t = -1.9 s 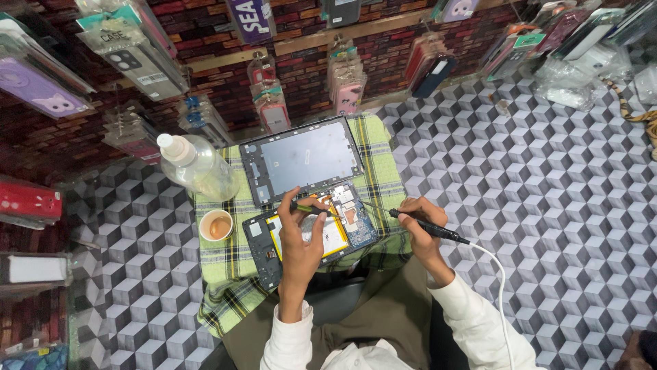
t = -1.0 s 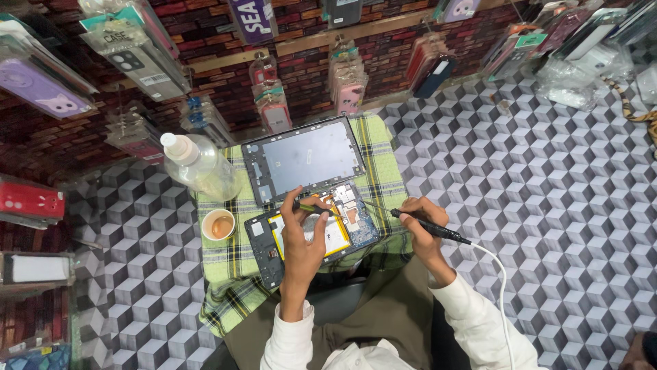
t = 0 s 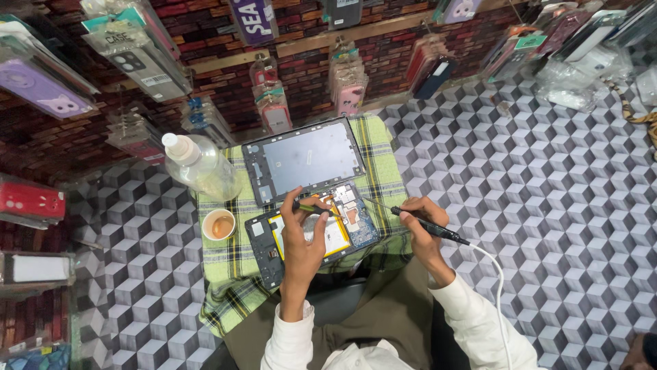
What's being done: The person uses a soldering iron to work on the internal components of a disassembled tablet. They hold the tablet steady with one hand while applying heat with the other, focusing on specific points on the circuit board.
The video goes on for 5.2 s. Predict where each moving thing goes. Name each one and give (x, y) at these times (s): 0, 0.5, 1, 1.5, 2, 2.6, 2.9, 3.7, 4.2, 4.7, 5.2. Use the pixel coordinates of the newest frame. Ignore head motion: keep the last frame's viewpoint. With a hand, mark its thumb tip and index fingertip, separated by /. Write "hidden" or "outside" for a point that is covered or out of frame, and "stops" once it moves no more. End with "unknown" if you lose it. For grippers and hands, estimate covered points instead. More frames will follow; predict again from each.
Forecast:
black soldering iron with white cord: (417, 220) (414, 221) (418, 218) (417, 221) (398, 221) (394, 222) (399, 219) (416, 215) (421, 218) stops
right hand: (405, 215)/(405, 213) (402, 214)/(403, 214) (405, 213)/(405, 212) (404, 213)/(404, 214) (383, 216)/(384, 207) (378, 217)/(379, 208) (386, 215)/(386, 207) (405, 208)/(401, 209) (408, 210)/(412, 220) (410, 212)/(416, 223) (410, 213)/(416, 224)

